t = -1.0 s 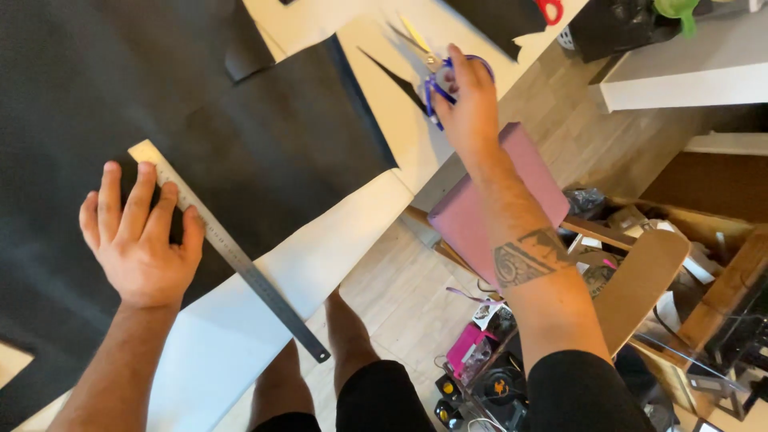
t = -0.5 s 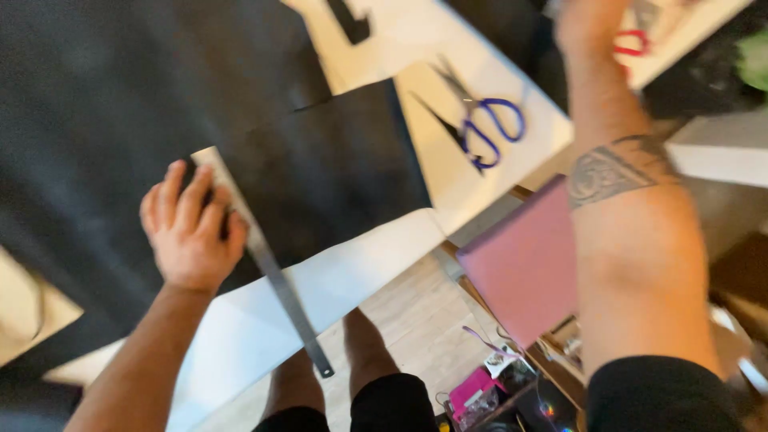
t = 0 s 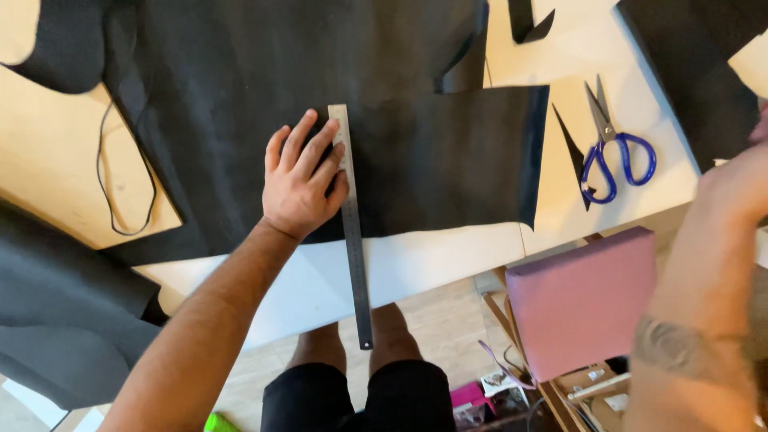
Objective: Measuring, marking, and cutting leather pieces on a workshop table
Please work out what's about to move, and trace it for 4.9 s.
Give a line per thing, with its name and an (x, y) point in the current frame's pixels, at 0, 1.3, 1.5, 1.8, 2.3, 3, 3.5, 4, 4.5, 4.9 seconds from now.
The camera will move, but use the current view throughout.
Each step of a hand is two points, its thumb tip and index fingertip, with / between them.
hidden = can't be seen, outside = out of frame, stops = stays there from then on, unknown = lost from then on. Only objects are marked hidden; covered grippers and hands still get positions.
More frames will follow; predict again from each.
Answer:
metal ruler: (352, 228) (352, 215) (346, 215) (348, 223) (352, 220) (352, 219) (348, 210) stops
black pen: hidden (389, 347) (392, 345) (457, 350) (386, 278) (386, 274) (368, 190) (360, 149) (358, 150) (353, 142)
left hand: (340, 165)/(343, 150) (332, 159)/(334, 148) (334, 158)/(336, 147) (336, 163)/(336, 149) (352, 220)/(342, 139) (352, 217)/(341, 140) (347, 226)/(339, 142) stops
right hand: outside/(754, 122) (367, 332)/(362, 333) (386, 332)/(377, 326) (489, 375)/(464, 338) (388, 281)/(389, 276) (384, 268)/(381, 265) (362, 181)/(360, 176) (356, 143)/(353, 138) (356, 144)/(353, 141) (351, 135)/(349, 129)

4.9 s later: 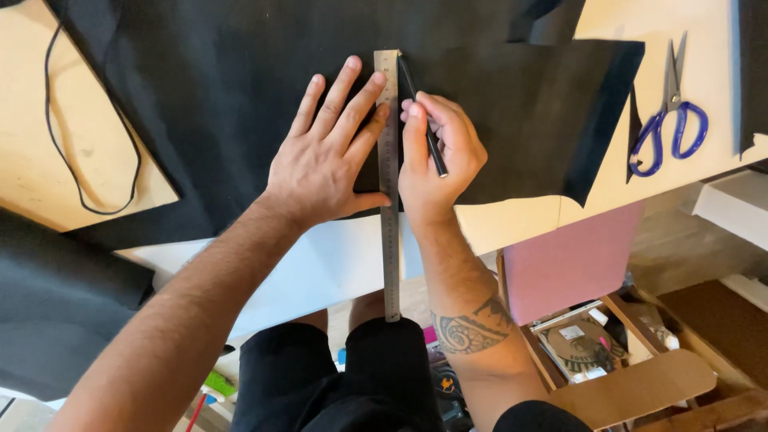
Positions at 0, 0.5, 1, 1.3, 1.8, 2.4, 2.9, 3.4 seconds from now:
metal ruler: (389, 186) (382, 185) (370, 180) (372, 178) (373, 175) (372, 173) (372, 172) (373, 190)
black pen: (422, 115) (435, 138) (416, 115) (414, 112) (432, 114) (438, 111) (419, 109) (436, 304)
left hand: (388, 207)/(388, 105) (397, 183)/(386, 127) (382, 150)/(371, 129) (383, 147)/(371, 127) (381, 147)/(374, 127) (380, 148)/(372, 127) (382, 146)/(371, 128) (384, 160)/(374, 127)
right hand: (422, 107)/(419, 99) (432, 121)/(429, 121) (413, 90)/(411, 93) (417, 88)/(414, 92) (435, 92)/(431, 96) (435, 90)/(436, 92) (416, 88)/(413, 92) (428, 297)/(422, 280)

